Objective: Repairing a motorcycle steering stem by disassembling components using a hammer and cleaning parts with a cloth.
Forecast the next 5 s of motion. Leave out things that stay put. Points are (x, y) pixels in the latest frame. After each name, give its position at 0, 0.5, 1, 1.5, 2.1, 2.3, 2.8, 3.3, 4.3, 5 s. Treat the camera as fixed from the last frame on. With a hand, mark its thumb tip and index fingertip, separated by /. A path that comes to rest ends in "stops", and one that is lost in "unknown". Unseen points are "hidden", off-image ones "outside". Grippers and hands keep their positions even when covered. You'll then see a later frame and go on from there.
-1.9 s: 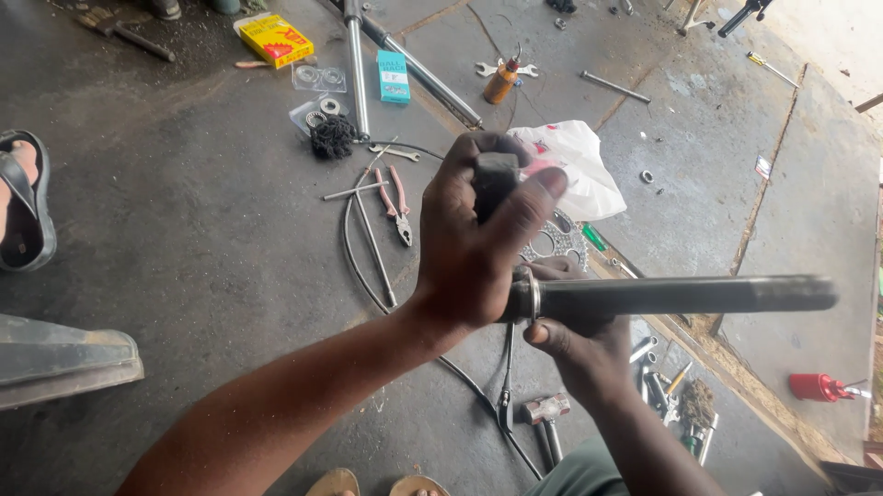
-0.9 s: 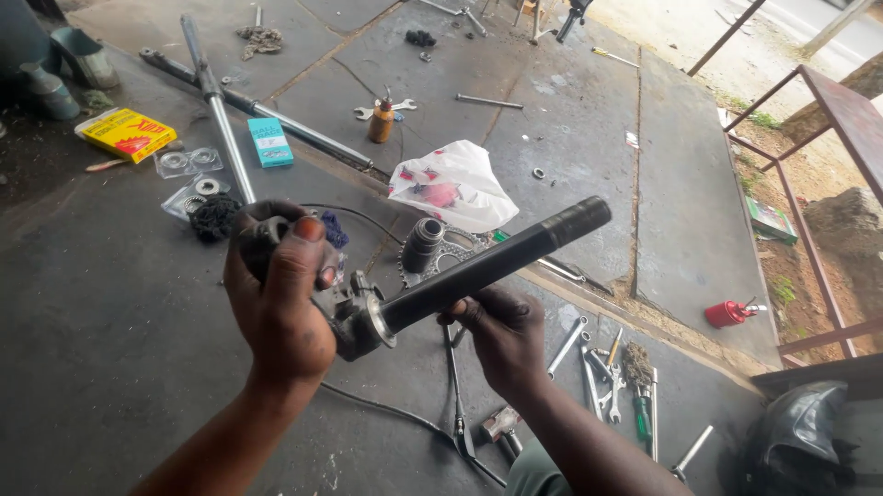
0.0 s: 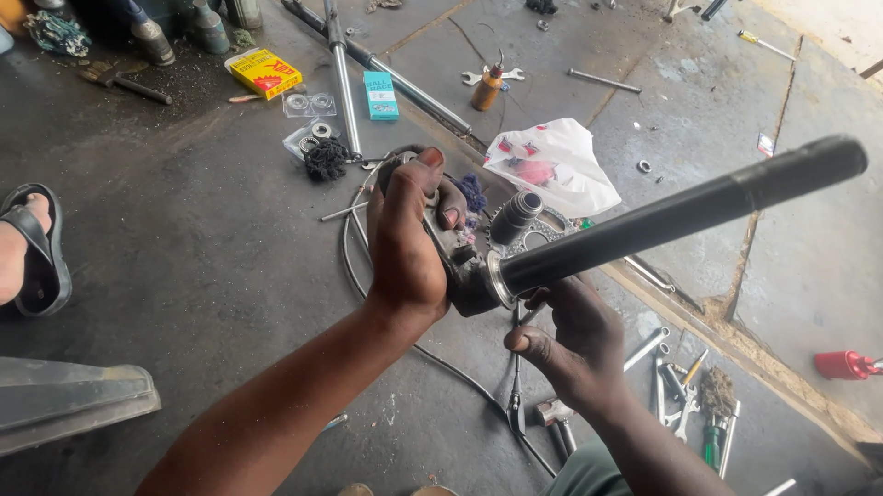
black steering stem with yoke: (586, 249) (597, 291) (607, 295) (557, 267) (568, 287) (573, 291) (563, 288) (509, 237) (527, 295) (459, 289)
silver bearing race ring: (499, 280) (519, 299) (538, 302) (499, 278) (516, 302) hidden hidden hidden hidden hidden
dark blue cloth: (470, 194) (499, 210) (484, 189) (467, 165) hidden hidden hidden (430, 130) (476, 212) (433, 193)
left hand: (418, 165)/(439, 178) (482, 213)/(496, 197) (520, 213)/(518, 214) (483, 187)/(463, 172) (529, 231)/(496, 203) (538, 248)/(507, 219) (536, 235)/(494, 202) (536, 268)/(498, 208) (540, 305)/(528, 254) (463, 205)/(440, 190)
right hand: (511, 350)/(519, 277) (501, 328)/(511, 275) (532, 329)/(526, 277) (539, 310)/(528, 269) (522, 324)/(516, 297) (523, 325)/(510, 297) (511, 326)/(494, 297) (494, 364)/(504, 340) (451, 378)/(464, 304) (498, 313)/(512, 256)

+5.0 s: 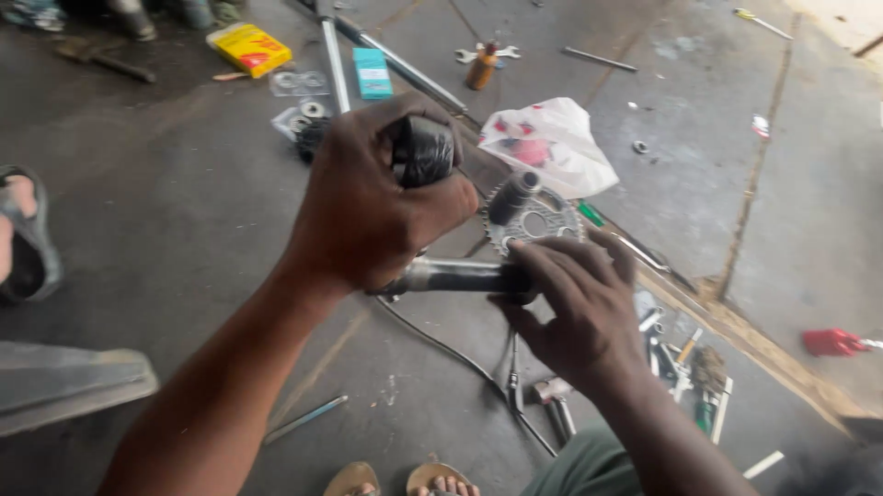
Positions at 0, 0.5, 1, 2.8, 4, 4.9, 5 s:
black steering stem with yoke: (462, 276) (482, 233) (531, 197) (474, 267) (550, 279) (548, 298) (557, 301)
silver bearing race ring: hidden (561, 216) (466, 239) (586, 232) hidden hidden hidden
dark blue cloth: (435, 176) (403, 161) (442, 188) (394, 173) hidden hidden hidden
left hand: (470, 189)/(446, 173) (387, 114)/(389, 144) (391, 136)/(403, 130) (370, 216)/(376, 210) (517, 218)/(490, 191) (542, 232)/(520, 208) (546, 237)/(524, 214)
right hand: (498, 300)/(514, 242) (543, 270)/(609, 242) (560, 268)/(560, 241) (603, 260)/(581, 239) (511, 307)/(494, 277) unknown

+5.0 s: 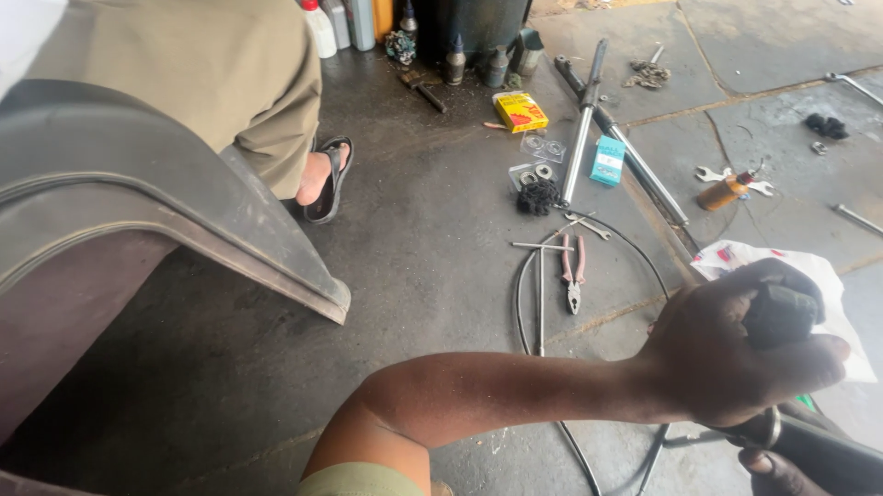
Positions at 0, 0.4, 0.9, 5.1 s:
left hand: (824, 366)/(795, 335) (831, 356)/(799, 335) (829, 355)/(796, 334) (815, 348)/(786, 324)

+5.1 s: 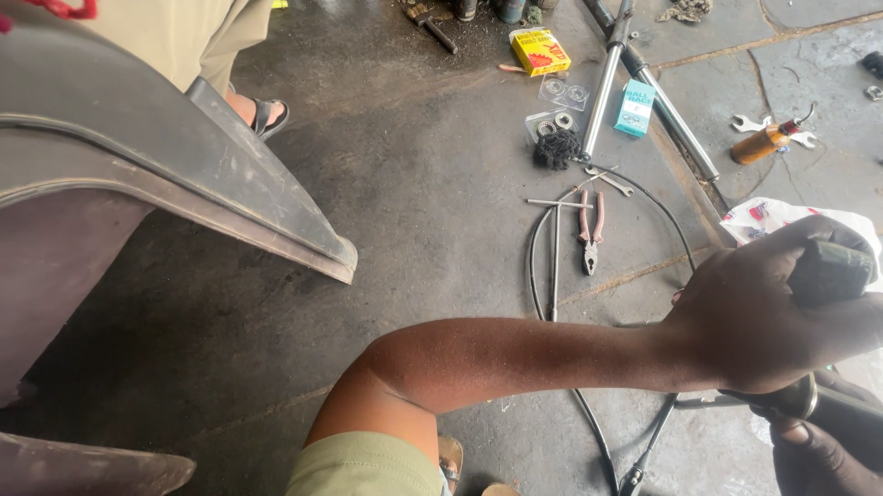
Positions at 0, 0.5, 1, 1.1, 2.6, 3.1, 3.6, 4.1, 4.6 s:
black steering stem with yoke: (832, 402) (837, 413) (837, 415) (839, 414) (836, 412) (837, 412) (848, 414) (853, 421) (846, 422)
silver bearing race ring: hidden (809, 401) (806, 400) (808, 399) hidden hidden hidden (806, 397) (782, 393)
left hand: (865, 324)/(831, 295) (872, 332)/(840, 300) (869, 328)/(836, 295) (873, 325)/(837, 295) (872, 324)/(834, 300) (878, 321)/(837, 295) (875, 325)/(844, 300) outside/(856, 296) (856, 316)/(831, 300)

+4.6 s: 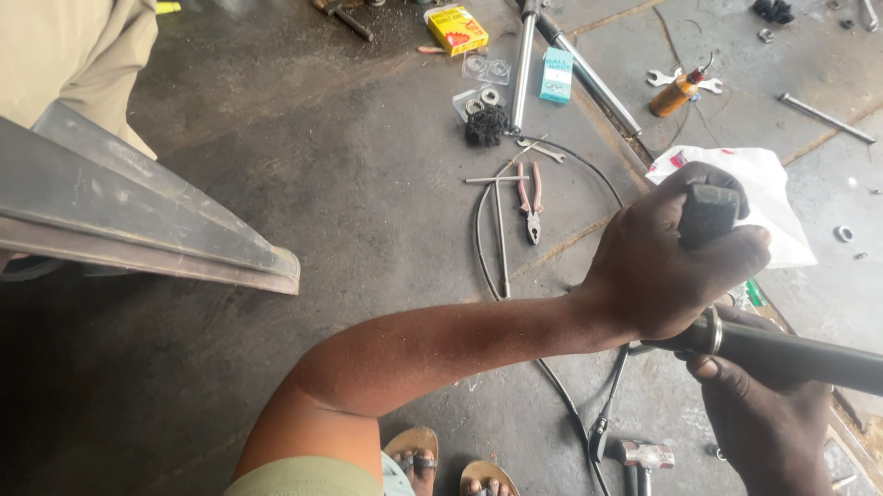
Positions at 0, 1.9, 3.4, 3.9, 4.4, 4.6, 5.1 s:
black steering stem with yoke: (766, 349) (633, 285) (677, 303) (667, 303) (687, 310) (801, 331) (793, 334)
silver bearing race ring: (713, 332) (635, 289) (608, 300) (610, 290) (614, 299) (698, 322) (694, 327)
dark blue cloth: hidden (546, 158) hidden hidden (648, 187) hidden hidden
left hand: (759, 250)/(737, 239) (514, 198)/(494, 221) unknown
right hand: (699, 363)/(706, 315) (647, 343)/(635, 293) (634, 342)/(630, 302) (637, 349)/(615, 300) (620, 347)/(621, 291) (689, 347)/(688, 306) (679, 357)/(670, 308)

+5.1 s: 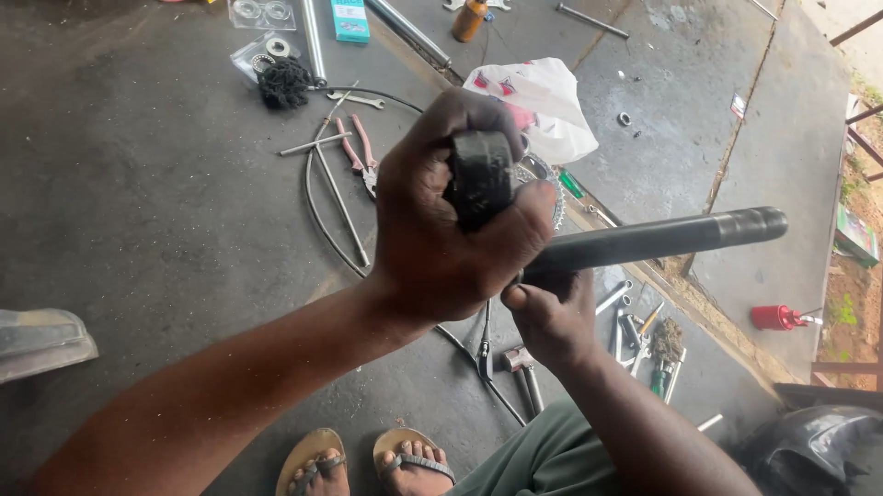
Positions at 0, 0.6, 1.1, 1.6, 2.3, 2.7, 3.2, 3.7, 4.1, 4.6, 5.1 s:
black steering stem with yoke: (586, 251) (579, 246) (576, 243) (572, 251) (568, 246) (586, 265) (573, 247) (573, 192) (573, 196) (597, 242) (614, 282)
silver bearing race ring: (522, 261) (520, 268) hidden hidden (505, 266) (521, 280) (564, 245) (509, 238) (519, 239) (520, 269) (527, 292)
dark blue cloth: hidden hidden (434, 107) (431, 111) hidden hidden hidden (477, 193) (483, 199) (490, 174) (511, 144)
left hand: (539, 190)/(508, 150) (535, 172)/(501, 147) (552, 188)/(510, 148) (543, 195)/(511, 142) (516, 172)/(488, 146) (531, 179)/(506, 164) (484, 143)/(472, 149) (420, 113)/(447, 122) (424, 119)/(442, 129) (457, 131)/(460, 170) (529, 189)/(512, 174)
right hand: (512, 296)/(501, 248) (521, 293)/(499, 250) (522, 282)/(508, 235) (515, 291)/(504, 236) (495, 307)/(485, 245) (494, 308)/(490, 243) (551, 281)/(540, 202) (596, 244)/(576, 187) (545, 263)/(536, 205) (546, 293)/(540, 220) (544, 328)/(553, 240)

